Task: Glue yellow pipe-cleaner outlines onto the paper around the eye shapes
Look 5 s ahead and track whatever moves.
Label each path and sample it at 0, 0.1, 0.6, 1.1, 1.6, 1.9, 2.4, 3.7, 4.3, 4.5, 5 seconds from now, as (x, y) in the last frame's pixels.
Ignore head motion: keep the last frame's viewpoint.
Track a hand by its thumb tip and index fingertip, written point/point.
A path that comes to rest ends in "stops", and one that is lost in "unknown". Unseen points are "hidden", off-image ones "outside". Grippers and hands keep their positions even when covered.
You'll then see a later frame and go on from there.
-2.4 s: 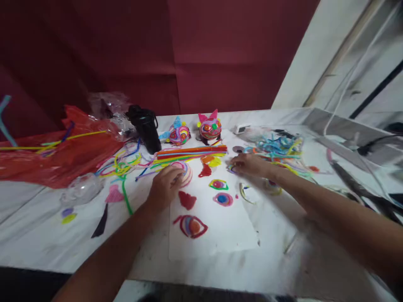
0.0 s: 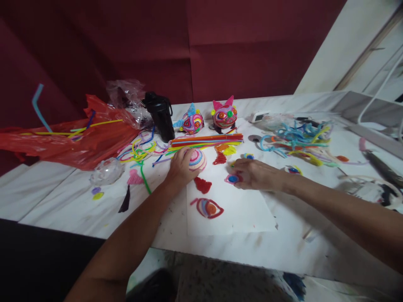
striped pipe-cleaner dome: (195, 160) (195, 160) (194, 161) (190, 157) (181, 156) (179, 156) (183, 158) (181, 163) stops
yellow-outlined blue eye: (264, 180) (264, 180) (264, 180) (264, 180) (264, 180) (264, 180) (265, 175) (273, 224) (264, 201) (269, 195) (272, 198)
left hand: (197, 169)/(195, 150) (198, 169)/(196, 150) (196, 171)/(194, 148) (190, 168)/(188, 143) (182, 164)/(178, 138) (181, 164)/(178, 139) (184, 165)/(182, 142) (289, 213)/(269, 225) (282, 199)/(263, 206) (287, 200)/(271, 207) (277, 204)/(262, 212)

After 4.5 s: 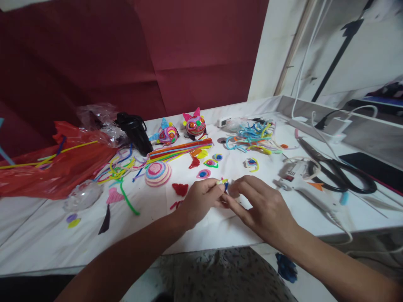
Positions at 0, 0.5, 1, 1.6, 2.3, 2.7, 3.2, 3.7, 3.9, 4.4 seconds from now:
yellow-outlined blue eye: (225, 185) (228, 188) (232, 195) (234, 195) (239, 191) (239, 192) (234, 192) (234, 190) (235, 197) (226, 173)
left hand: (232, 186)/(226, 195) (229, 191)/(222, 200) (229, 200)/(223, 206) (231, 196)/(227, 206) (233, 204)/(238, 195) (233, 207)/(237, 190) (238, 200)/(231, 198) (241, 203)/(230, 195) (239, 207)/(228, 201) (187, 161)/(185, 161)
right hand: (229, 195)/(232, 199) (233, 198)/(231, 203) (238, 206)/(237, 214) (244, 204)/(243, 210) (241, 197)/(239, 199) (246, 198)/(242, 194) (243, 199)/(239, 195) (241, 189)/(240, 189) (236, 198)/(239, 194) (225, 171)/(231, 169)

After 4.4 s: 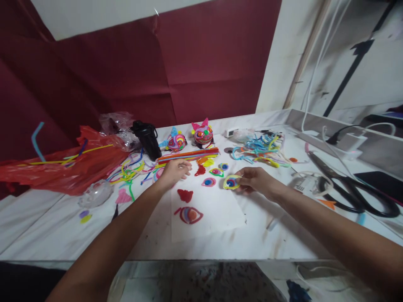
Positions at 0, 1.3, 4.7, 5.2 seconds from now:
yellow-outlined blue eye: (231, 182) (223, 194) (213, 193) (213, 193)
tangle of colorful pipe cleaners: (261, 147) (261, 147) (256, 129) (260, 141)
left hand: (194, 168)/(191, 168) (184, 201)/(188, 193) unknown
right hand: (231, 181)/(237, 178) (224, 196)/(220, 191) (260, 127)/(262, 127) (262, 136)/(262, 133)

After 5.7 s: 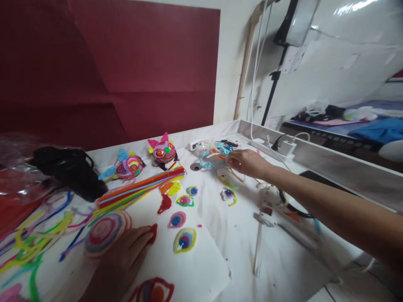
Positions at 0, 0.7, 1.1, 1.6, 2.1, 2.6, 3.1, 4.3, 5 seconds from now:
yellow-outlined blue eye: (229, 195) (229, 195) (229, 195) (229, 195) (229, 195) (229, 195) (229, 195) (205, 198) (205, 196)
yellow-outlined red eye: (225, 178) (223, 178) (222, 200) (219, 245) (227, 301) outside (179, 274) (133, 240) (132, 243)
left hand: (148, 242)/(156, 232) (144, 246)/(153, 235) (164, 245)/(166, 229) (212, 244)/(205, 254) outside outside (179, 284)/outside (114, 247)/(118, 263) (116, 247)/(115, 263)
right hand: (231, 163)/(228, 163) (218, 179)/(223, 182) (225, 203)/(222, 198) (231, 277)/(225, 255) outside outside (313, 296)/(289, 277) (211, 198)/(209, 194) (216, 189)/(213, 189)

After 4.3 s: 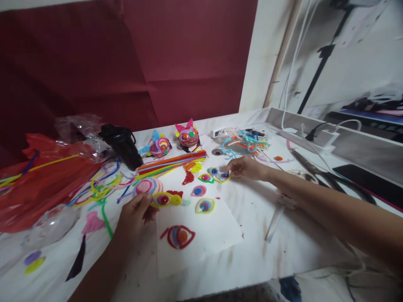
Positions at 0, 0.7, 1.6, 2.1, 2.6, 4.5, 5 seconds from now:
small blue eye: (213, 171) (213, 171) (213, 171) (215, 174) hidden (219, 179) (219, 179)
yellow-outlined blue eye: (223, 176) (223, 175) (234, 179) stops
yellow-outlined red eye: (162, 200) (161, 202) (163, 204) (161, 206) (153, 206) (147, 225) (147, 225)
left hand: (154, 194)/(155, 207) (154, 195)/(153, 207) (154, 198)/(153, 209) (152, 202)/(151, 212) (143, 204)/(141, 220) unknown
right hand: (229, 176)/(227, 173) (234, 170)/(231, 170) (235, 168)/(233, 169) (216, 173)/(212, 173) unknown

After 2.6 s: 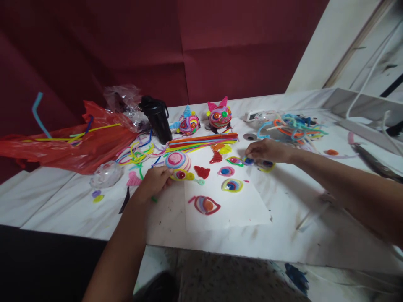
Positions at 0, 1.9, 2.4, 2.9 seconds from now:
yellow-outlined red eye: (180, 174) (175, 189) stops

